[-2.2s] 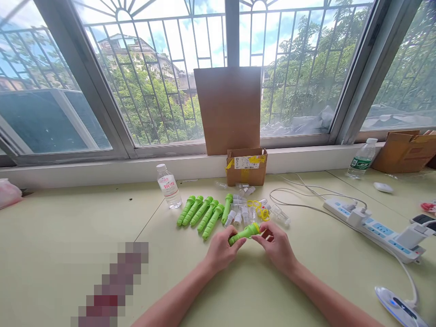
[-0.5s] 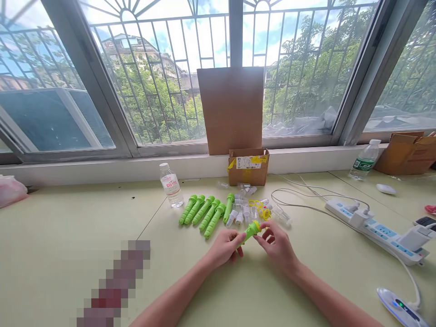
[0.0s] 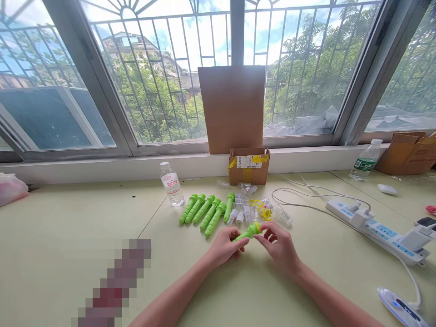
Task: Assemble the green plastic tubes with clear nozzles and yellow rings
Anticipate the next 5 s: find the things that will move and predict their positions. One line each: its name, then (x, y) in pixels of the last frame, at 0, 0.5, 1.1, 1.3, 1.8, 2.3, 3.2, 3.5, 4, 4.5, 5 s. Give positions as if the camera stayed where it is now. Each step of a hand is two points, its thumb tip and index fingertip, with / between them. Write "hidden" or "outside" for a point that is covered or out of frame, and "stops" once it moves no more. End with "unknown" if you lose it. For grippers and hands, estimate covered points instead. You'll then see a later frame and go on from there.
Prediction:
yellow plastic ring: (257, 228) (256, 226) (263, 221) stops
left hand: (250, 239)/(243, 243) (248, 234)/(245, 246) (249, 237)/(243, 236) (249, 237)/(244, 238) (247, 234)/(240, 239) (245, 231)/(240, 240) (249, 237)/(240, 238) (248, 236)/(241, 240) (247, 232)/(239, 240) (246, 231)/(243, 243) (242, 226)/(244, 243)
right hand: (256, 235)/(260, 234) (256, 234)/(260, 231) (262, 229)/(267, 228) (261, 229)/(266, 230) (258, 232)/(264, 228) (260, 231)/(265, 229) (261, 232)/(265, 231) (260, 232)/(264, 232) (259, 232)/(264, 230) (260, 232)/(264, 233) (260, 233)/(263, 229)

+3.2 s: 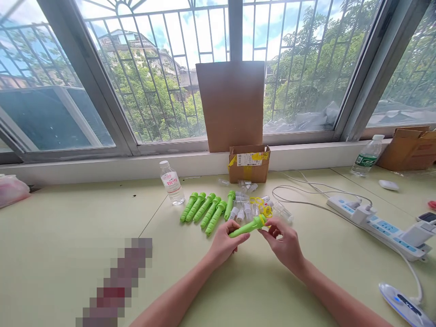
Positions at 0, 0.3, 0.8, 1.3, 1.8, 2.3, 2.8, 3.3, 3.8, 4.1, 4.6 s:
left hand: (250, 234)/(241, 235) (249, 233)/(242, 237) (247, 230)/(240, 237) (247, 228)/(244, 240) (243, 223)/(245, 241) (244, 223)/(245, 239) (249, 231)/(242, 231) (248, 232)/(241, 236) (251, 234)/(245, 238) (251, 236)/(245, 240) (248, 231)/(246, 244)

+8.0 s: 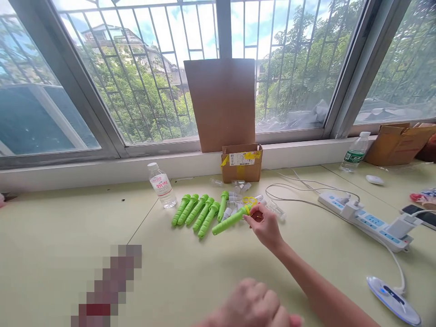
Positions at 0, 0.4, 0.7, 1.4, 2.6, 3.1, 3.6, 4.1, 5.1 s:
green plastic tube: (231, 220) (243, 228) (242, 232) (242, 227) (240, 226) stops
yellow plastic ring: (247, 210) (257, 219) stops
left hand: (288, 321)/(274, 314) (243, 245)/(233, 234) (240, 243)/(234, 236) (233, 236)/(231, 231) (236, 238)/(230, 229) (234, 234)/(228, 234) (233, 232)/(226, 240) (234, 231)/(224, 240) (231, 224)/(225, 243)
right hand: (244, 215)/(251, 217) (254, 224)/(261, 227) (250, 227)/(257, 230) (252, 229)/(258, 227) (253, 226)/(258, 226) (253, 226)/(258, 228) (252, 229)/(257, 228) (252, 227)/(257, 229) (252, 229)/(255, 235)

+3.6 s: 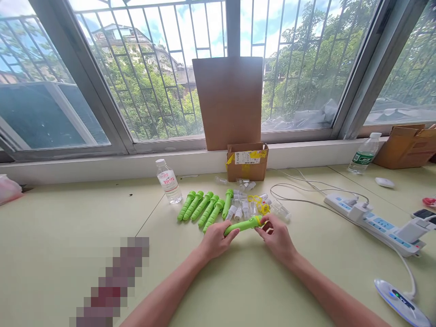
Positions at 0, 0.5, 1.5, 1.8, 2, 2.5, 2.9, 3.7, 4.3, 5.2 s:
yellow plastic ring: (258, 221) (258, 219) (258, 219) (258, 217) (261, 215) (261, 213) (262, 212) (260, 214) stops
left hand: (237, 229)/(229, 236) (237, 228)/(227, 237) (235, 222)/(228, 239) (232, 218)/(228, 238) (236, 222)/(230, 242) (243, 232)/(238, 236) (243, 235)/(241, 233) (244, 236)/(242, 237) (241, 226)/(241, 237) (241, 229)/(233, 234)

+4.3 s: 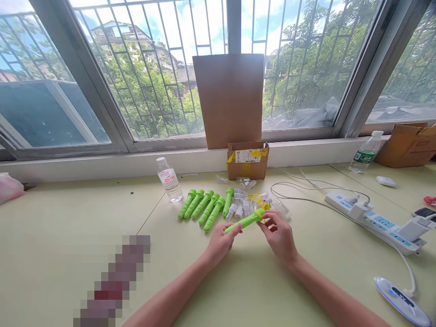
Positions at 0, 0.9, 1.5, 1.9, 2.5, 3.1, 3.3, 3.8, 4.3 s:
left hand: (242, 225)/(241, 236) (242, 228)/(234, 233) (239, 221)/(233, 233) (238, 221)/(233, 233) (241, 225)/(234, 237) (245, 231)/(237, 242) (242, 226)/(237, 242) (243, 229)/(236, 228) (239, 221)/(232, 232)

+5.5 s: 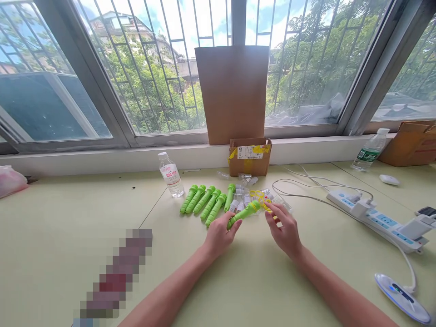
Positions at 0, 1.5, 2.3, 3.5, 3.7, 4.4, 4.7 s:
green plastic tube: (243, 213) (235, 204) (238, 208) (249, 220) (249, 221) (246, 224) (244, 223)
yellow plastic ring: (256, 205) (241, 192) (245, 195) (260, 214) (260, 216) (256, 220) (253, 221)
clear nozzle with white collar: hidden hidden (252, 222) (270, 209) (270, 211) (268, 216) (267, 217)
left hand: (240, 221)/(237, 223) (233, 215)/(232, 214) (236, 216)/(234, 218) (242, 229)/(240, 227) (243, 230)/(239, 228) (242, 228)/(237, 232) (242, 230)/(236, 227)
right hand: (268, 214)/(263, 205) (243, 231)/(238, 218) (252, 226)/(246, 221) (273, 204)/(275, 200) (272, 205)/(273, 203) (264, 217)/(262, 213) (262, 218)/(261, 216)

